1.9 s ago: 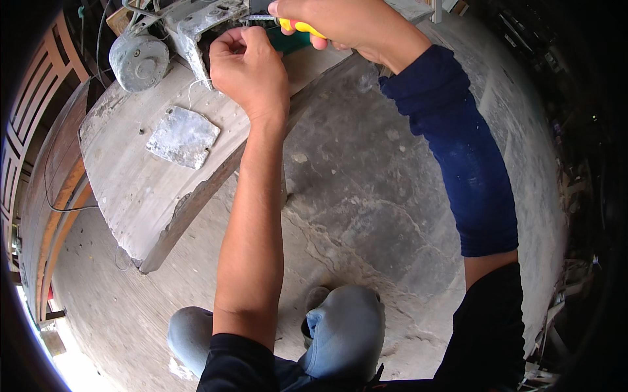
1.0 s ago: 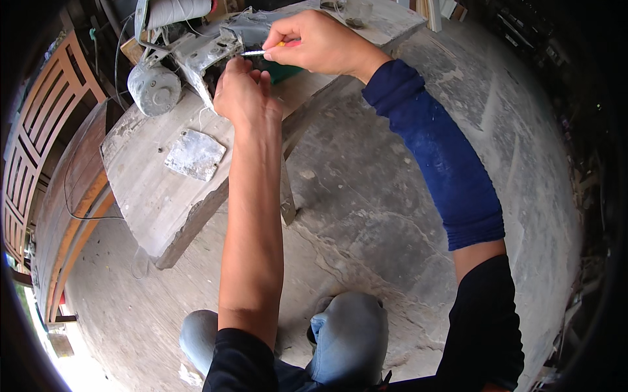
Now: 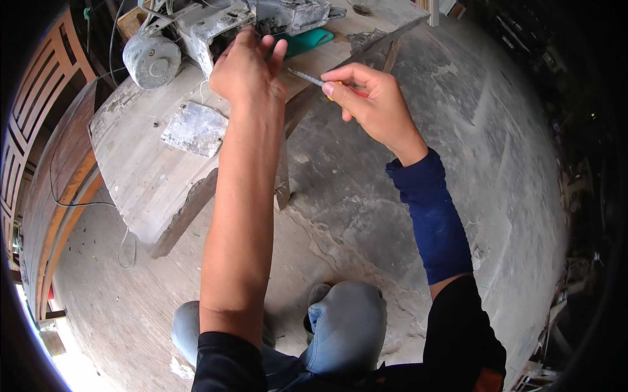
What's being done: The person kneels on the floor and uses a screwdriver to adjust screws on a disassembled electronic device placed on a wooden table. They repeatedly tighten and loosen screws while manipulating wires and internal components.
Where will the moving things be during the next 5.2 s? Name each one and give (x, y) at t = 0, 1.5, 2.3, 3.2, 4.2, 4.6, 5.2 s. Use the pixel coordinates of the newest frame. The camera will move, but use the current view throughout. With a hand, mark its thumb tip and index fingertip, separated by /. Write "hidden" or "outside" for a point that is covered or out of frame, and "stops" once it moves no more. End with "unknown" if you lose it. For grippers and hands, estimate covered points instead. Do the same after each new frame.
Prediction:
yellow and red screwdriver: (332, 90) (336, 137) (333, 156) (351, 103) (321, 104) (313, 106) (310, 106)
left hand: (245, 29)/(249, 35) (252, 27)/(241, 24) (245, 20)/(244, 28) (247, 22)/(248, 23) (233, 33)/(242, 27) (231, 27)/(241, 17) (221, 42)/(228, 22)
right hand: (326, 87)/(323, 84) (332, 138)/(329, 130) (332, 151)/(327, 144) (363, 95)/(347, 79) (323, 94)/(314, 86) (314, 98)/(307, 92) (307, 96)/(303, 91)

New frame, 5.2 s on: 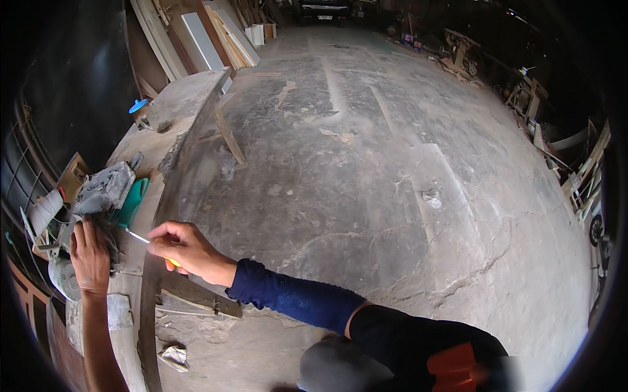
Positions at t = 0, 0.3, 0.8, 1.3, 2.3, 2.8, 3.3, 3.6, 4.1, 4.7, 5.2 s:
yellow and red screwdriver: (160, 251) (144, 235) (125, 236) (119, 237) (118, 231) (110, 227) (112, 221) (118, 216) (115, 227) (107, 218) (110, 225)
left hand: (96, 239)/(90, 221) (99, 243)/(96, 232) (88, 238)/(80, 230) (81, 241)/(76, 233) (83, 238)/(78, 231) (88, 239)/(79, 224) (88, 243)/(80, 223) stops
right hand: (150, 249)/(151, 243) (134, 233)/(136, 228) (117, 240)/(121, 231) (114, 240)/(116, 232) (118, 234)/(119, 230) (117, 234)/(111, 224) (104, 223)/(107, 218) (107, 218)/(110, 218) (114, 233)/(109, 221) (106, 223)/(110, 218) (111, 227)/(118, 222)

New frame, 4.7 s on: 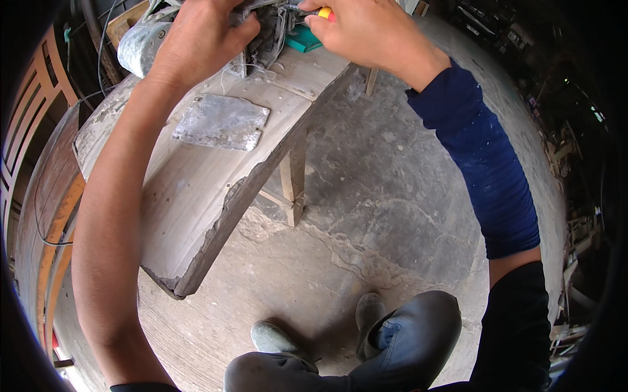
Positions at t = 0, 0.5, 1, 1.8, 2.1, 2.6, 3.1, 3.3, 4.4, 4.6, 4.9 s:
yellow and red screwdriver: (323, 13) (314, 22) (318, 11) (323, 25) (312, 18) (317, 10) (327, 23) (341, 29) (322, 25) (334, 44) (328, 24)
right hand: (321, 14)/(321, 17) (319, 24)/(328, 28) (320, 9)/(319, 16) (321, 26)/(319, 16) (316, 26)/(320, 21) (312, 10)/(313, 13) (308, 11)/(308, 17) (326, 13)/(324, 22) (305, 11)/(306, 18) (320, 33)/(320, 46) (320, 24)/(320, 18)

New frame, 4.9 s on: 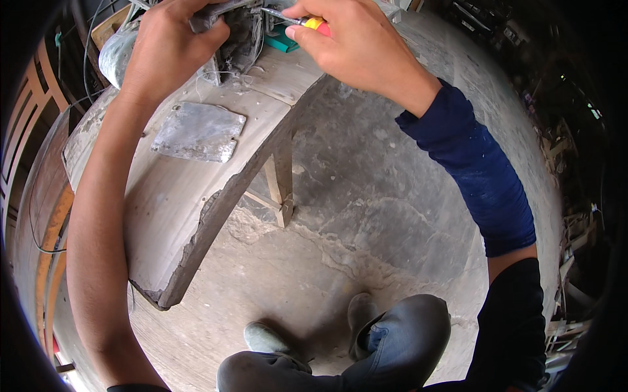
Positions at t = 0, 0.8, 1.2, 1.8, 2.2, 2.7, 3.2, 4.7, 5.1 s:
yellow and red screwdriver: (309, 24) (305, 62) (311, 24) (294, 27) (304, 18) (304, 70) (305, 72) (295, 71) (296, 73)
left hand: (214, 23)/outside (215, 21)/outside (208, 25)/outside (212, 23)/outside (212, 30)/(220, 4) (217, 26)/(229, 3) (232, 24)/(246, 12) (230, 20)/(240, 12) (224, 23)/(231, 19)
right hand: (301, 24)/(301, 18) (291, 57)/(300, 69) (299, 28)/(306, 26) (277, 11)/(285, 27) (290, 4)/(300, 17) (297, 64)/(292, 56) (294, 72)/(296, 63) (289, 71)/(289, 62) (290, 71)/(290, 63)

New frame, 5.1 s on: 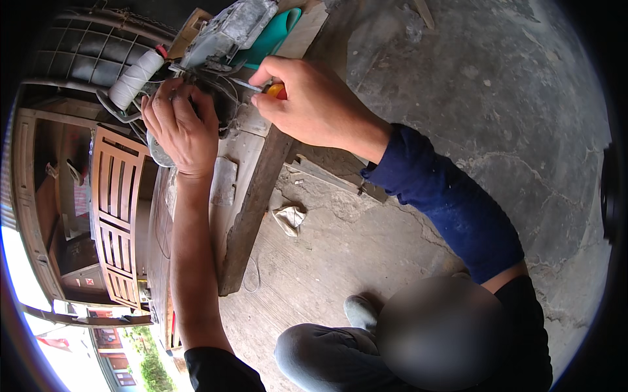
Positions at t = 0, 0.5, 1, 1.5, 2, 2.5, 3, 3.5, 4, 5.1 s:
yellow and red screwdriver: (270, 90) (269, 90) (238, 85) (230, 85) (229, 74) (233, 75) (219, 81) (254, 64) (205, 79) (224, 57)
left hand: (193, 91)/(192, 89) (193, 92)/(189, 88) (199, 93)/(195, 85) (172, 92)/(168, 90) (168, 86)/(180, 91) (146, 97)/(176, 85) (165, 87)/(177, 82) (167, 86)/(176, 90) (168, 82)/(174, 90) (173, 79)/(178, 81)
right hand: (258, 97)/(262, 83) (255, 98)/(260, 85) (225, 94)/(230, 83) (220, 94)/(227, 86) (214, 82)/(216, 68) (219, 81)/(224, 77) (230, 95)/(230, 85) (252, 68)/(262, 66) (221, 79)/(229, 75) (203, 61)/(219, 63)

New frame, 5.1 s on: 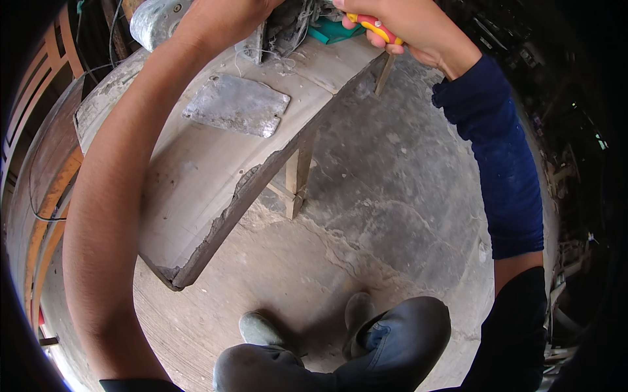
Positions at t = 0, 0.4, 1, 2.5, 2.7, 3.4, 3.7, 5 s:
yellow and red screwdriver: (353, 16) (366, 14) (345, 15) (347, 23) (348, 26) (332, 18) (341, 16) (333, 65)
left hand: outside outside outside outside outside outside outside (265, 5)/(262, 1)
right hand: outside/(337, 12) outside/(349, 12) (342, 16)/(337, 7) (333, 22)/(328, 8) (334, 24)/(331, 10) (330, 27)/(328, 12) (329, 1)/(324, 12) (325, 58)/(324, 50)

